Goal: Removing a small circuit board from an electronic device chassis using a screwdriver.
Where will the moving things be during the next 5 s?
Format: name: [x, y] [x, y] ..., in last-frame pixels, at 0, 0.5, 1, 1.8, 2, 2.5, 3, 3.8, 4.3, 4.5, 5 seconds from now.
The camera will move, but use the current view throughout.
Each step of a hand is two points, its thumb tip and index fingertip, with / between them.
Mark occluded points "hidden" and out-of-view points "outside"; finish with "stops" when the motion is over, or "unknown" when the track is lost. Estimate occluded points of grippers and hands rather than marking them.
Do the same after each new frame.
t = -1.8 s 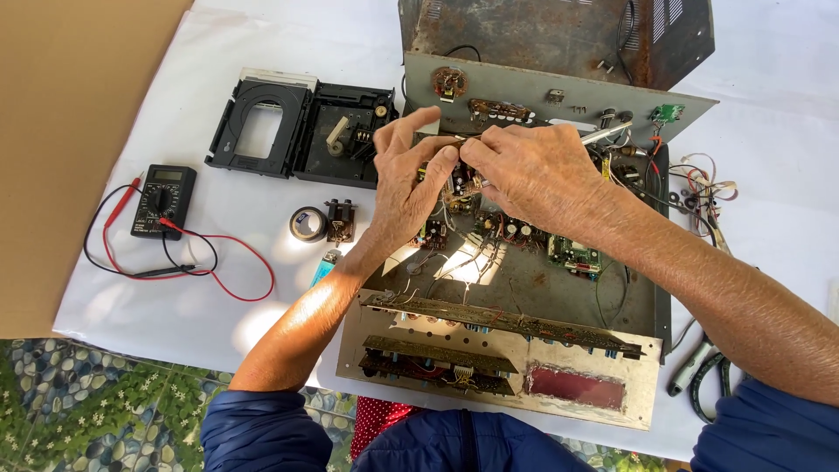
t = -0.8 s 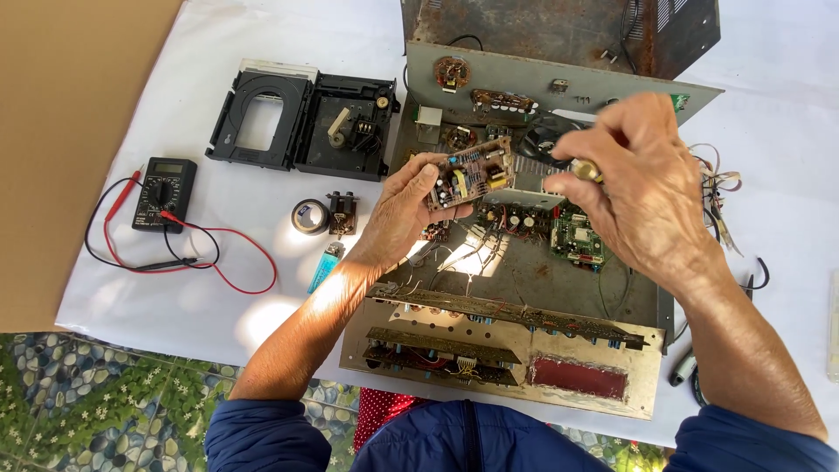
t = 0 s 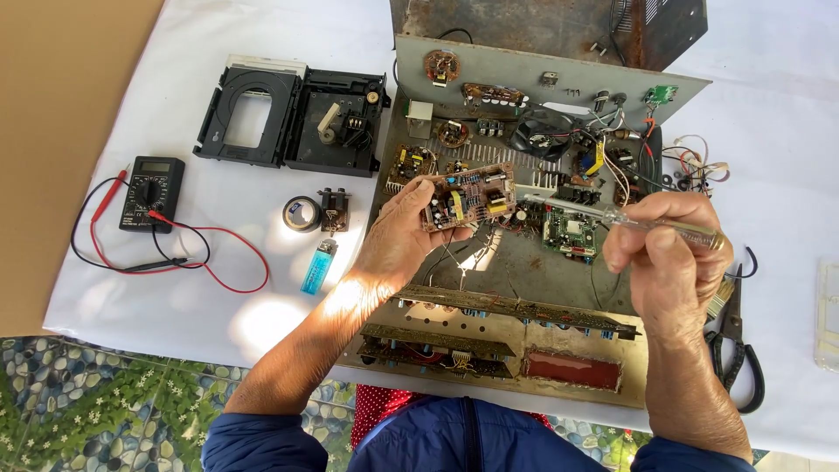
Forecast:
small brown circuit board: [469, 199] [491, 208] [503, 201] [519, 186] [523, 188] [521, 190] [522, 193] [524, 194] [531, 191] [527, 192] [524, 201]
clear-handled tester screwdriver: [619, 219] [555, 250] [571, 249] [589, 233] [590, 234] [590, 235] [589, 238] [590, 236] [604, 238] [594, 238] [591, 246]
left hand: [429, 183]/[453, 188] [454, 194]/[470, 191] [468, 197]/[484, 184] [488, 177]/[501, 166] [492, 177]/[505, 167] [491, 174]/[502, 166] [492, 179]/[501, 172] [504, 191]/[508, 176] [506, 195]/[514, 175] [499, 200]/[506, 183] [497, 212]/[508, 188]
right hand: [658, 232]/[635, 216] [565, 270]/[564, 253] [580, 270]/[580, 251] [592, 251]/[590, 233] [593, 252]/[591, 234] [591, 251]/[590, 233] [585, 253]/[588, 236] [589, 252]/[590, 237] [606, 259]/[606, 241] [594, 261]/[597, 243] [591, 267]/[592, 248]

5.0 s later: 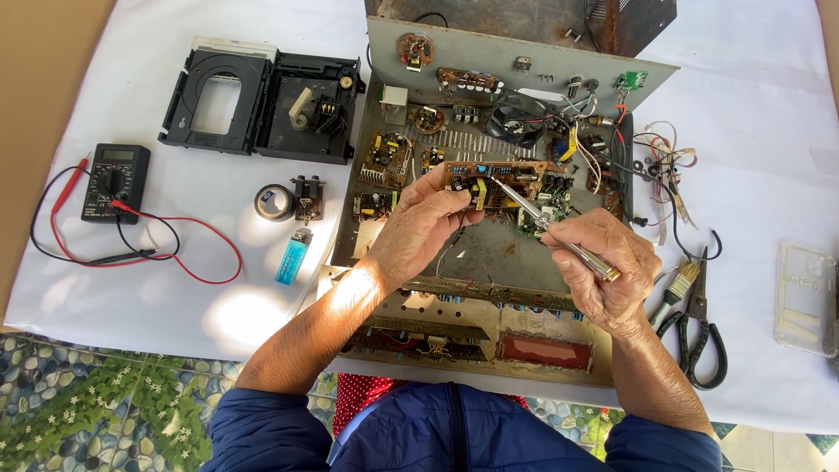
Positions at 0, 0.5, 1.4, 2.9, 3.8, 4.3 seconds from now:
clear-handled tester screwdriver: [554, 228] [545, 229] [559, 232] [529, 241] [512, 256] [519, 249]
right hand: [554, 249]/[556, 231] [549, 251]/[549, 231] [569, 250]/[569, 227] [525, 254]/[527, 238] [504, 274]/[505, 251] [513, 267]/[514, 242]

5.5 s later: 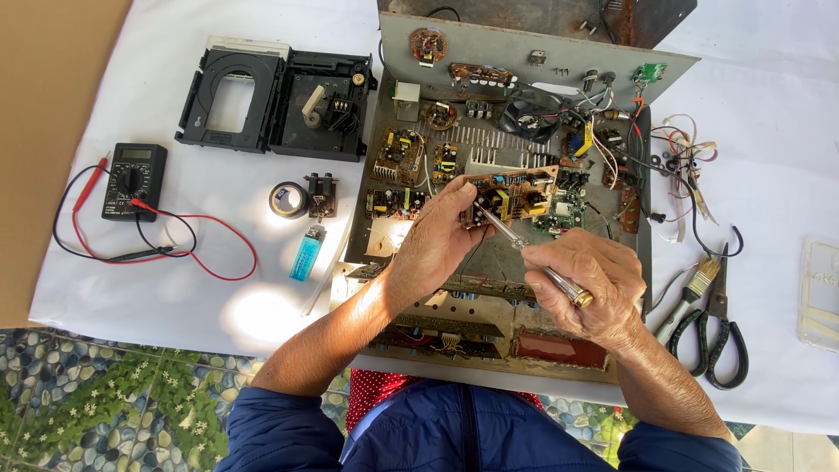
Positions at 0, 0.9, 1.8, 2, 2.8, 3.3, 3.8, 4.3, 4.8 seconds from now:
clear-handled tester screwdriver: [531, 253] [533, 255] [539, 255] [544, 258] [542, 251] [539, 257] [537, 261] [537, 265] [538, 270]
right hand: [530, 274]/[530, 254] [531, 273]/[529, 252] [534, 274]/[537, 250] [538, 275]/[539, 252] [535, 272]/[537, 246] [532, 278]/[533, 258] [530, 279]/[528, 256] [529, 284]/[529, 262] [532, 296]/[534, 273]

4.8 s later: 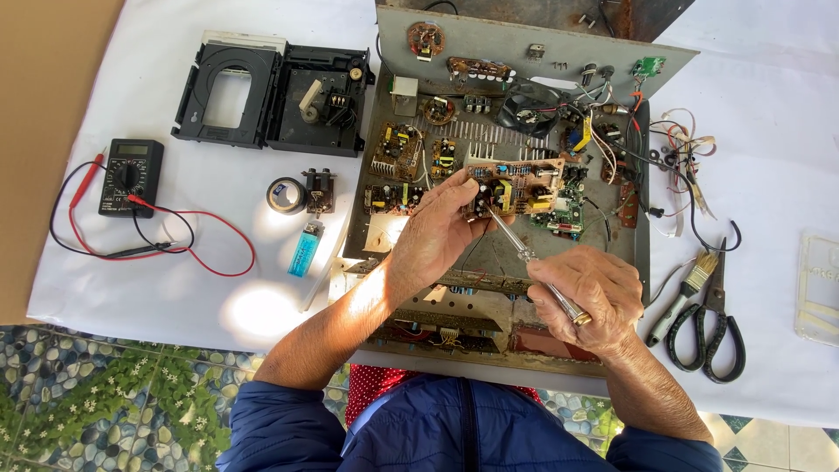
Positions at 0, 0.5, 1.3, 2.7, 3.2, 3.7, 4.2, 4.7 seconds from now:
small brown circuit board: [514, 189] [515, 190] [513, 186] [510, 190] [507, 187] [498, 182] [495, 181] [488, 178]
left hand: [478, 183]/[491, 181] [481, 182]/[489, 183] [470, 181]/[493, 164] [498, 225]/[490, 163] [493, 209]/[474, 158] [474, 206]/[467, 156] [477, 204]/[463, 155] [476, 201]/[455, 157]
right hand: [530, 290]/[532, 267] [530, 288]/[530, 262] [525, 290]/[530, 257] [539, 281]/[552, 253] [533, 282]/[541, 255] [546, 280]/[549, 260] [518, 288]/[531, 262] [536, 275]/[536, 261]

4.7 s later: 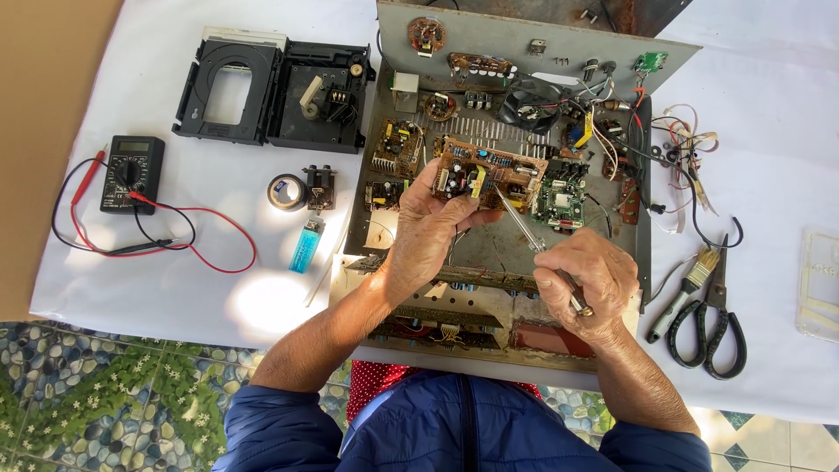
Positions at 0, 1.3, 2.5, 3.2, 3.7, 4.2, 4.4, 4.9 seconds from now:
small brown circuit board: [489, 174] [454, 147] [479, 164] [473, 199] [474, 200] [470, 199] [468, 200] [463, 197]
clear-handled tester screwdriver: [541, 252] [610, 217] [570, 200] [551, 225] [546, 236] [540, 248] [535, 252] [527, 260]
left hand: [477, 197]/[456, 154] [439, 172]/[435, 124] [465, 187]/[463, 151] [462, 220]/[456, 178] [458, 223]/[442, 176] [451, 224]/[427, 175] [452, 225]/[428, 175] [460, 218]/[435, 171]
right hand: [537, 271]/[537, 258] [623, 236]/[627, 213] [576, 210]/[578, 192] [552, 240]/[561, 220] [545, 248]/[559, 232] [532, 261]/[548, 245] [528, 265]/[544, 247] [518, 270]/[534, 252]

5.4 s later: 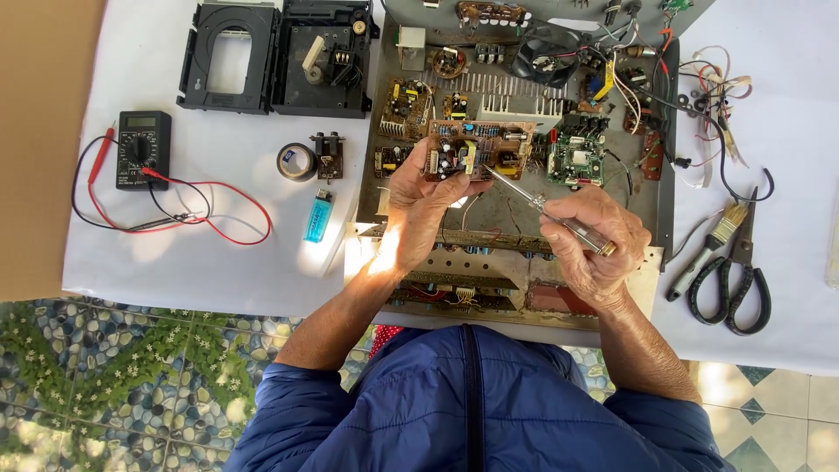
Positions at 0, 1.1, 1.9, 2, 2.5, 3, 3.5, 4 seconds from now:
small brown circuit board: [477, 149] [470, 149] [462, 147] stops
clear-handled tester screwdriver: [548, 210] [524, 215] [519, 212] [518, 211] [519, 218] [521, 214] [523, 214] [520, 223]
left hand: [477, 173]/[448, 126] [458, 174]/[439, 125] [450, 174]/[427, 130] stops
right hand: [526, 215]/[559, 205] [499, 220]/[529, 208] [495, 225]/[520, 210] [500, 228]/[516, 211] [504, 232]/[517, 214] [507, 228]/[520, 210] [512, 229]/[522, 213] [509, 236]/[520, 223]

